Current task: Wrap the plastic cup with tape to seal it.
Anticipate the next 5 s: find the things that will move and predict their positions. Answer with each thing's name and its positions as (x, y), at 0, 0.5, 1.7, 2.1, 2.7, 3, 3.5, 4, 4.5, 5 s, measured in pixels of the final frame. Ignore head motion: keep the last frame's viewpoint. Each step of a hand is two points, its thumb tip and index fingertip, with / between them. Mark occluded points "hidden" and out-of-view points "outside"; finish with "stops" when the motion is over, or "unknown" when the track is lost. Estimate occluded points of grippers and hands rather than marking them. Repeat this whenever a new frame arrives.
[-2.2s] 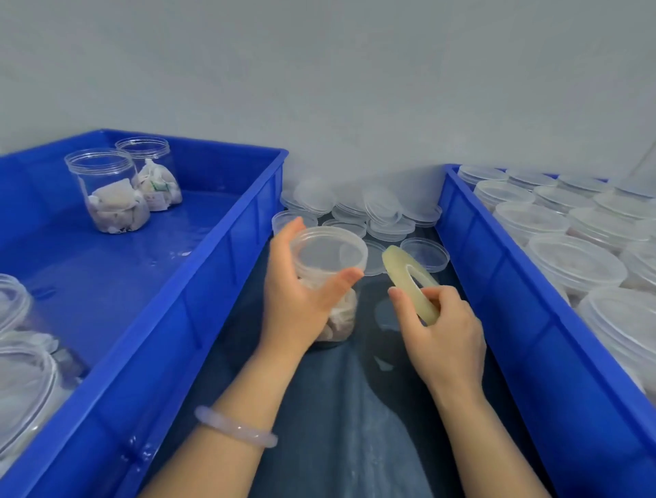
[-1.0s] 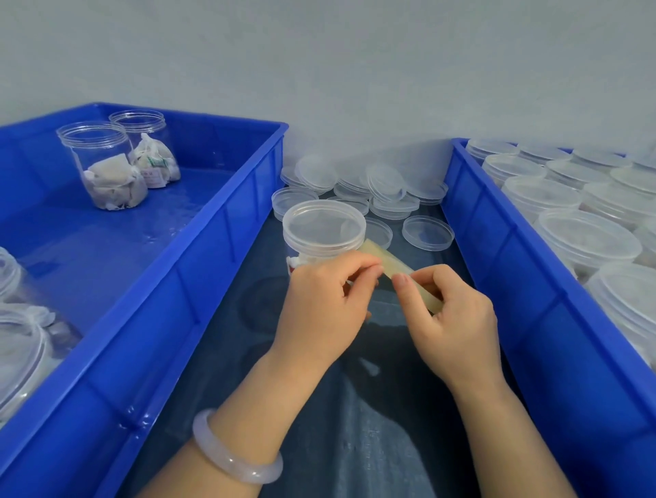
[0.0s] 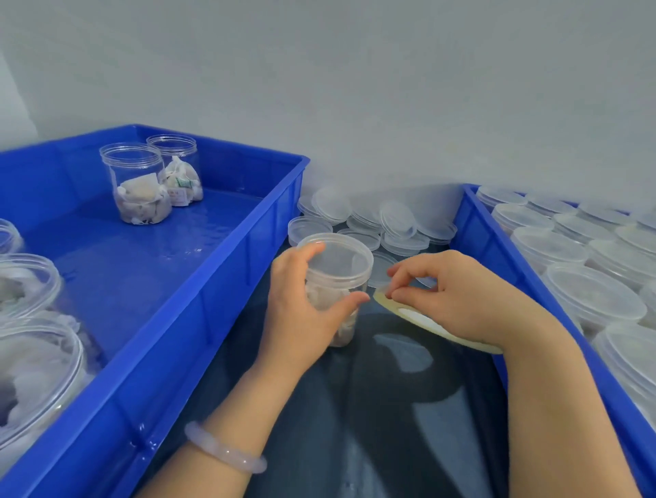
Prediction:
clear lidded plastic cup with white packets: (334, 290) (332, 316) (324, 322) (321, 319) (314, 320) (309, 321) (337, 319) (314, 309) (338, 297) (334, 311)
roll of yellowish clear tape: (436, 320) (422, 361) (412, 374) (402, 369) (401, 287) (443, 273) (417, 278) (423, 295) (425, 301) (418, 288)
left hand: (374, 300)/(333, 241) (349, 282)/(325, 238) (369, 309)/(333, 259) (359, 293)/(326, 255) (337, 273)/(316, 253) (331, 270)/(306, 254) (358, 270)/(328, 246) (369, 251)/(299, 240) (391, 264)/(333, 236) (351, 252)/(323, 246)
right hand: (384, 291)/(385, 304) (362, 284)/(370, 313) (356, 302)/(384, 284) (394, 281)/(412, 310) (371, 289)/(372, 261) (427, 253)/(421, 267) (403, 288)/(384, 253) (395, 259)/(378, 252) (397, 272)/(377, 250) (400, 280)/(383, 277)

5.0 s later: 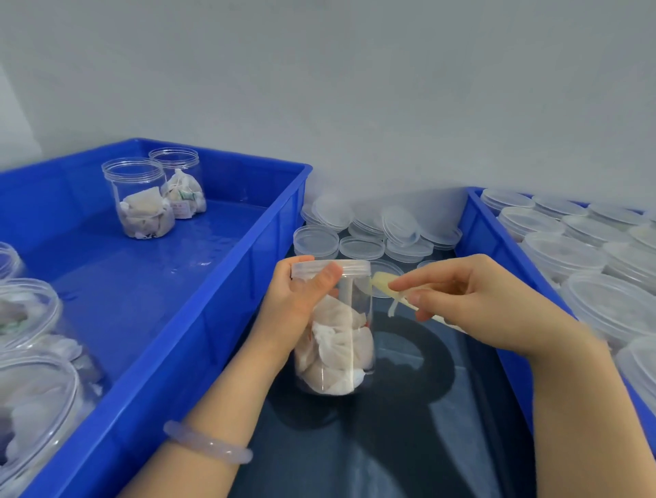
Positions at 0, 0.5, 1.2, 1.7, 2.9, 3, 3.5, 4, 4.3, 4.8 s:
clear lidded plastic cup with white packets: (334, 327) (339, 334) (334, 336) (336, 338) (324, 331) (325, 333) (341, 353) (336, 324) (343, 351) (349, 356)
roll of yellowish clear tape: (420, 302) (428, 319) (433, 327) (428, 326) (424, 335) (429, 324) (421, 307) (429, 317) (421, 302) (455, 337)
left hand: (349, 265)/(322, 257) (348, 280)/(329, 253) (334, 279)/(328, 256) (330, 283)/(328, 256) (338, 280)/(314, 247) (346, 287)/(318, 249) (354, 309)/(338, 265) (382, 315)/(313, 230) (353, 306)/(334, 249) (362, 315)/(348, 271)
right hand: (402, 293)/(384, 291) (375, 284)/(385, 297) (363, 286)/(367, 299) (358, 284)/(364, 297) (375, 293)/(371, 249) (382, 287)/(367, 268) (375, 299)/(378, 283) (358, 309)/(369, 295) (408, 302)/(384, 281) (389, 305)/(379, 277)

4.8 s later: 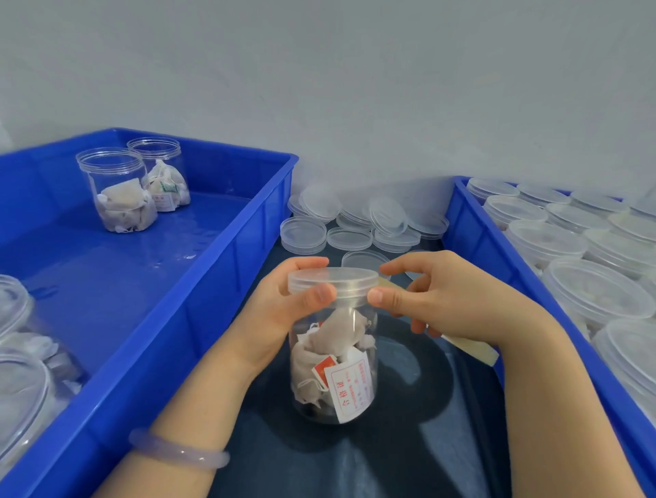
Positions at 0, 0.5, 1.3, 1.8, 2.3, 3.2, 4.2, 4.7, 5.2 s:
clear lidded plastic cup with white packets: (334, 345) (310, 326) (337, 334) (335, 347) (340, 358) (337, 360) (349, 353) (345, 335) (325, 316)
roll of yellowish clear tape: (439, 323) (422, 320) (436, 323) (446, 309) (447, 323) (439, 317) (456, 321) (445, 317) (413, 306)
left hand: (345, 303)/(333, 260) (349, 296)/(295, 220) (353, 301)/(322, 238) (345, 289)/(320, 231) (348, 300)/(344, 271) (357, 326)/(347, 265) (388, 333)/(361, 297) (367, 313)/(398, 277) (380, 295)/(383, 259)
right hand: (373, 292)/(365, 266) (350, 316)/(346, 274) (356, 291)/(368, 267) (386, 293)/(380, 270) (370, 295)/(366, 283) (387, 312)/(363, 269) (387, 316)/(378, 279) (374, 299)/(376, 263) (360, 292)/(367, 270)

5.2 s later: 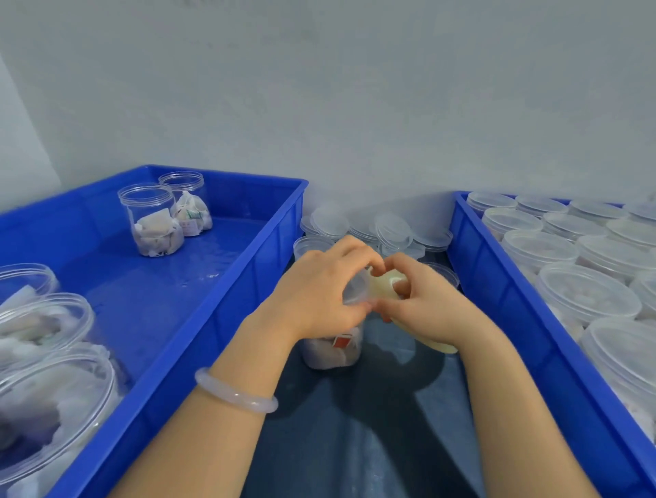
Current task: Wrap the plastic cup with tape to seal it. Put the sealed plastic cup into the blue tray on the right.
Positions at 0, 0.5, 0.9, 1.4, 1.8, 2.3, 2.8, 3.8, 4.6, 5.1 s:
clear lidded plastic cup with white packets: (334, 323) (336, 324) (323, 308) (336, 311) (337, 330) (343, 327) (353, 332) outside outside hidden
roll of yellowish clear tape: (412, 311) (424, 302) (450, 326) (430, 347) stops
left hand: (382, 302)/(384, 271) (371, 289)/(373, 265) (349, 271)/(358, 261) (333, 214)/(336, 226) (304, 240)/(336, 262) (316, 241)/(342, 250) (349, 241)/(365, 245) outside outside outside
right hand: (364, 301)/(370, 281) (375, 303)/(369, 306) (389, 339)/(390, 352) (375, 338)/(381, 298) (372, 244)/(341, 259) (379, 254)/(351, 250) (368, 252)/(358, 256) outside outside outside

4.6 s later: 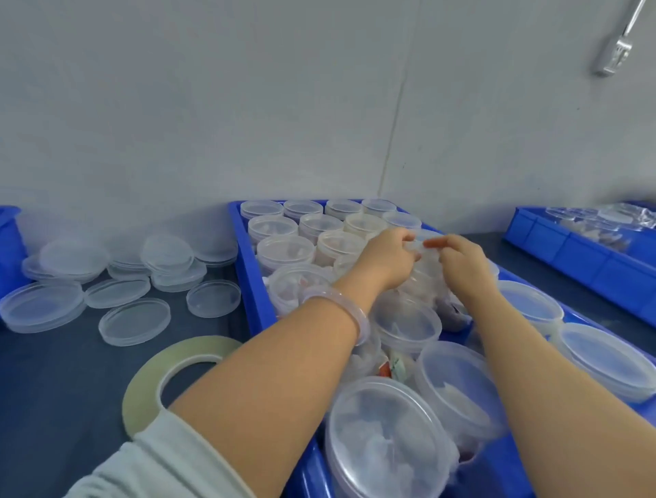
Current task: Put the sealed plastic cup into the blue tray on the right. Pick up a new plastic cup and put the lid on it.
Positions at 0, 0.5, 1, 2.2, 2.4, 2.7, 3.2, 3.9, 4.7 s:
round translucent plastic lid: (134, 321) (134, 321) (134, 321) (134, 321) (134, 321) (134, 321) (136, 325) (140, 329) (5, 335)
left hand: (418, 255)/(411, 238) (403, 275)/(411, 267) (257, 242)/(276, 225) outside outside outside outside outside outside/(14, 317)
right hand: (445, 252)/(421, 244) (417, 268)/(412, 262) (272, 227)/(270, 221) outside outside outside outside/(57, 270) (131, 348)/(133, 338) outside

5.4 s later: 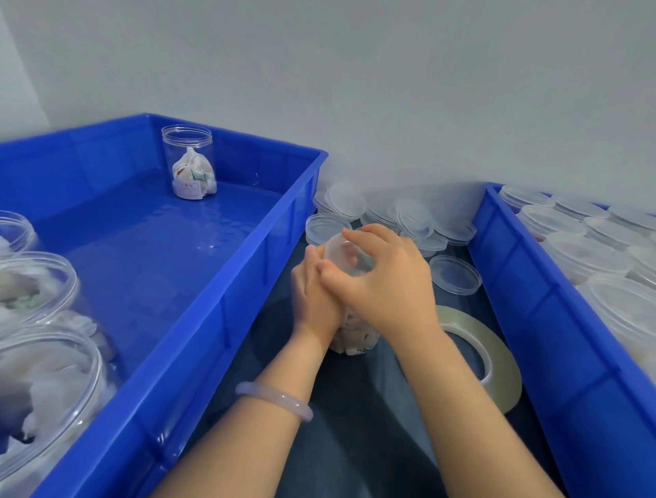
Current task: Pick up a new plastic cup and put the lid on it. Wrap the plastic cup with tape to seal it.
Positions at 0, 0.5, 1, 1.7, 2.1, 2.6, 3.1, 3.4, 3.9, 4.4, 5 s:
roll of yellowish clear tape: (461, 357) (461, 357) (461, 357) (461, 357) (461, 357) (461, 357) (461, 357) (461, 357) (437, 329) (440, 327) (433, 324)
round translucent plastic lid: (353, 255) (356, 259) (356, 265) (363, 263) (362, 261) (365, 265) (361, 261) (362, 255) stops
left hand: (315, 244)/(345, 266) (313, 247)/(360, 270) (315, 239)/(366, 254) (304, 242)/(352, 253) (321, 242)/(368, 257) (324, 247)/(352, 270) (303, 252)/(346, 274) (302, 260)/(310, 276) (440, 357)/(422, 288) (447, 349)/(434, 312) (394, 323)/(408, 338)
right hand: (321, 257)/(337, 228) (321, 271)/(332, 232) (321, 292)/(335, 238) (356, 295)/(375, 265) (323, 279)/(358, 244) (326, 287)/(363, 235) (322, 294)/(395, 240) (379, 378)/(424, 350) (456, 333)/(427, 327) (469, 338)/(435, 324) (403, 342)/(423, 296)

